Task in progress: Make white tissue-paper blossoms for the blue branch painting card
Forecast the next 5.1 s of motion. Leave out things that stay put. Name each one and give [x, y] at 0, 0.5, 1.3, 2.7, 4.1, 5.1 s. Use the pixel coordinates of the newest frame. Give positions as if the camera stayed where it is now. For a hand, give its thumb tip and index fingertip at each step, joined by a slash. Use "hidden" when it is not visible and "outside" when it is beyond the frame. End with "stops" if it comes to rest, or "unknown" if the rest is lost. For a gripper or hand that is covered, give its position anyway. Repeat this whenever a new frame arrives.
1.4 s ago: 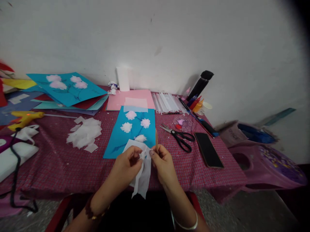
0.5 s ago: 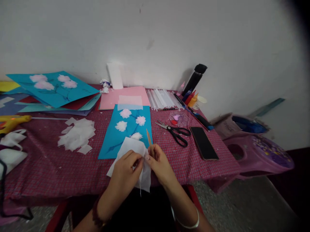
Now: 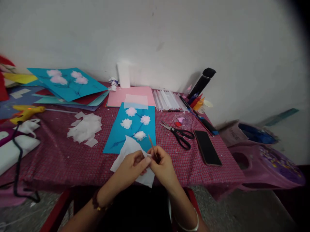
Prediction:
white tissue sheet: [134, 159] [139, 163] [139, 162] [142, 167] stops
thin wooden stick: [153, 146] [157, 144] [157, 143] [159, 140] [151, 147] [143, 148]
left hand: [149, 159]/[146, 164] [145, 156]/[146, 168] [145, 161]/[144, 168] [139, 157]/[136, 145] [136, 165]/[132, 171] [138, 168]/[136, 176]
right hand: [148, 158]/[151, 160] [149, 156]/[154, 157] [148, 154]/[152, 157] [150, 149]/[152, 151] [146, 159]/[147, 158] [142, 161]/[147, 160]

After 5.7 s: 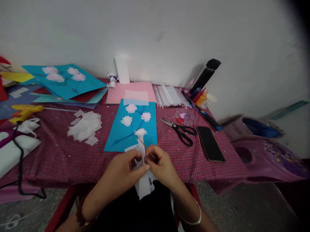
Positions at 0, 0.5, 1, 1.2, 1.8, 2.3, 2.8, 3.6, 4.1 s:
white tissue sheet: [142, 169] [141, 164] [144, 168] [142, 164] [142, 161] [142, 163] [144, 161] [143, 157] [137, 151]
thin wooden stick: [144, 147] [151, 138] [144, 142] [149, 143] [146, 142] [151, 137] [147, 143] [148, 142] [150, 136]
left hand: [145, 166]/[143, 165] [136, 154]/[133, 159] [141, 157]/[136, 165] [141, 157]/[135, 165] [139, 155]/[136, 160] [139, 150]/[138, 153] [146, 160]/[146, 159] [141, 151]/[136, 155] [135, 150]/[132, 136]
right hand: [147, 160]/[147, 160] [142, 153]/[146, 149] [145, 157]/[144, 151] [145, 153]/[147, 155] [145, 152]/[144, 150] [146, 151]/[147, 147] [146, 157]/[147, 155] [145, 155]/[149, 155] [143, 150]/[138, 144]

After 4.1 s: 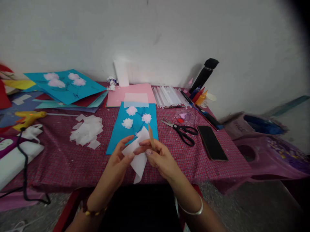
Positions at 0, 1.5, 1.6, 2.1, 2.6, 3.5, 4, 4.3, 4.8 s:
white tissue sheet: [139, 153] [126, 126] [122, 119] [122, 118] [122, 116] [133, 119] stops
thin wooden stick: [152, 138] [147, 112] [149, 110] [151, 113] [153, 114] stops
right hand: [144, 152]/[140, 146] [142, 120]/[143, 121] [149, 116]/[149, 115] [156, 117]/[153, 111] [134, 124]/[133, 107] [137, 129]/[133, 124] [136, 125]/[130, 120] [138, 123]/[132, 121] [136, 125]/[132, 125]

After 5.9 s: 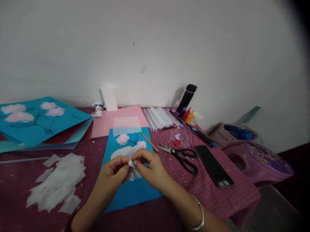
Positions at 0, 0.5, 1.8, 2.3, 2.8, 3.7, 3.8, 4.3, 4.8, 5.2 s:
white tissue sheet: [130, 159] [130, 160] [130, 159] [130, 158] [130, 160] [132, 160] [131, 160] [134, 161] [131, 162] [132, 165]
left hand: [131, 165]/[130, 168] [132, 167]/[132, 169] [130, 167]/[129, 174] [132, 165]/[135, 169] [129, 161]/[130, 168] [127, 157]/[124, 165] [125, 157]/[121, 166] [131, 161]/[130, 169] [134, 159]/[130, 164] [130, 159]/[125, 172]
right hand: [135, 163]/[131, 162] [135, 162]/[134, 162] [133, 161]/[135, 163] [134, 163]/[136, 164] [135, 164]/[136, 164] [138, 155]/[139, 158] [138, 155]/[139, 158] [138, 155]/[144, 161] [136, 163]/[134, 163] [138, 158]/[139, 153]

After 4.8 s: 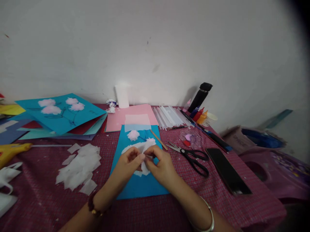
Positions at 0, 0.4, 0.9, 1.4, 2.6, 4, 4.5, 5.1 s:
white tissue sheet: [142, 157] [142, 159] [146, 145] [145, 156] [144, 162] [145, 171] [146, 176] [143, 175]
left hand: [145, 154]/[140, 158] [141, 154]/[136, 164] [145, 160]/[141, 168] [148, 166]/[142, 165] [140, 156]/[139, 162] [140, 159]/[135, 171] [142, 161]/[141, 162] [140, 154]/[137, 163]
right hand: [146, 157]/[145, 157] [149, 153]/[150, 148] [147, 156]/[148, 150] [150, 158]/[149, 161] [152, 155]/[150, 160] [148, 157]/[146, 151] [150, 157]/[148, 159] [148, 155]/[145, 157]

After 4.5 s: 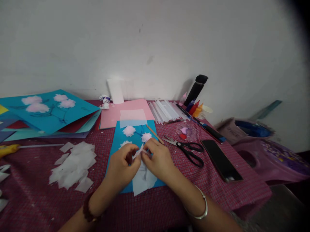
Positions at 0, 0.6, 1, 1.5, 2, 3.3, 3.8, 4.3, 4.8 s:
white tissue sheet: [142, 171] [140, 169] [138, 169] [139, 170] [140, 171] [141, 166] [140, 166] [136, 173] [153, 170]
left hand: [138, 156]/[137, 157] [136, 150]/[133, 158] [137, 151]/[138, 152] [136, 148]/[132, 159] [137, 154]/[139, 156] [137, 147]/[134, 161] [138, 148]/[137, 148] [127, 140]/[127, 156] [150, 154]/[148, 162]
right hand: [146, 151]/[144, 153] [143, 150]/[141, 152] [141, 151]/[140, 148] [144, 150]/[141, 144] [142, 150]/[142, 148] [144, 146]/[147, 149] [145, 147]/[145, 150] unknown

